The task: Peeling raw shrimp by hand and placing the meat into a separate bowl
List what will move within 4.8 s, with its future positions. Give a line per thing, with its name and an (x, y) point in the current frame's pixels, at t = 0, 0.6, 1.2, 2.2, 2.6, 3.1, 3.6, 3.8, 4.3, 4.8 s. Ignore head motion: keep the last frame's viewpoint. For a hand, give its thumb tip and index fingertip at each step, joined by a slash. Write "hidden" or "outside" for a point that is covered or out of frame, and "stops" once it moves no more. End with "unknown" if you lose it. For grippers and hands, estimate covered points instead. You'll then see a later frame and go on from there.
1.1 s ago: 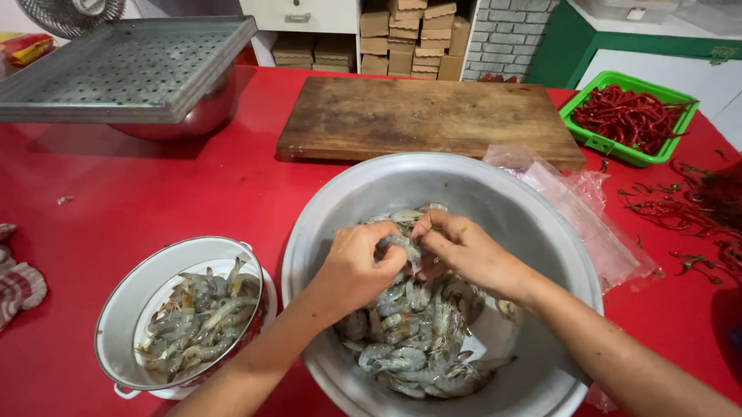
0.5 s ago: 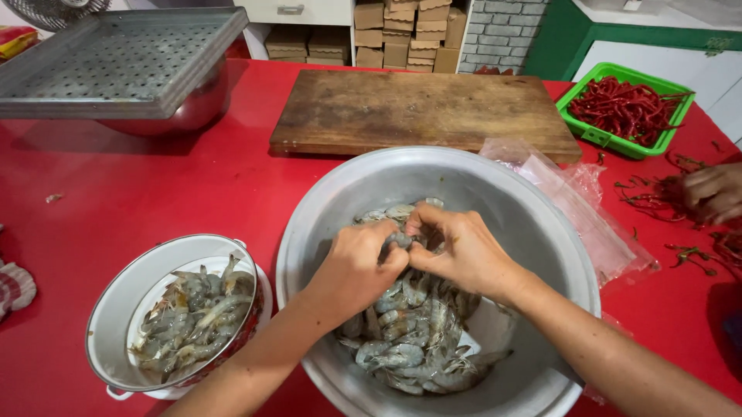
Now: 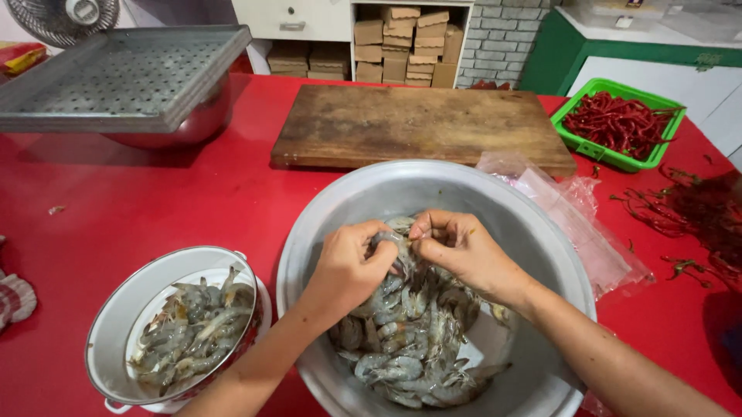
raw grey shrimp: (394, 244) (389, 251) (392, 243) (392, 240) (388, 243) (386, 248) (381, 253) (381, 255) (390, 264) (393, 261)
left hand: (388, 248)/(394, 254) (401, 262)/(394, 256) (410, 253)/(407, 243) (406, 247)/(406, 237) (403, 253)/(401, 247) (401, 260)/(400, 251) (391, 260)/(390, 254) (388, 262)/(387, 255) (387, 266)/(388, 260) (393, 264)/(391, 274)
right hand: (414, 245)/(414, 242) (405, 262)/(410, 250) (407, 241)/(412, 234) (411, 250)/(407, 241) (412, 233)/(411, 226) (411, 251)/(422, 245) (517, 244)/(510, 240) (641, 323)/(638, 323) (584, 281)/(581, 274) (683, 280)/(680, 271)

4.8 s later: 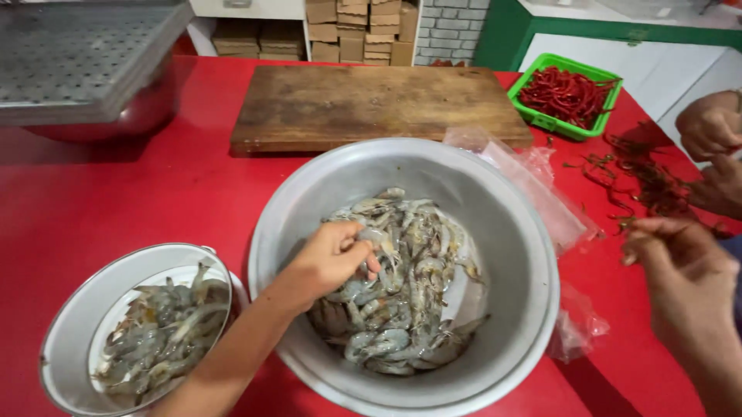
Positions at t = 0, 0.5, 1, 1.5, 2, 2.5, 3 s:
raw grey shrimp: (370, 241) (361, 239) (358, 238) (358, 239) (378, 235) (369, 226) (377, 223)
left hand: (370, 244)/(369, 254) (370, 244)/(373, 254) (369, 251)/(360, 263) (373, 246)/(366, 262) (364, 236)/(382, 238) (361, 224)/(374, 237) (360, 228)/(378, 239)
right hand: (630, 234)/(628, 227) (377, 248)/(376, 234) (376, 249)/(376, 247) (378, 249)/(377, 241) (383, 228)/(371, 220) (381, 222)/(371, 210) (391, 220)/(377, 213)

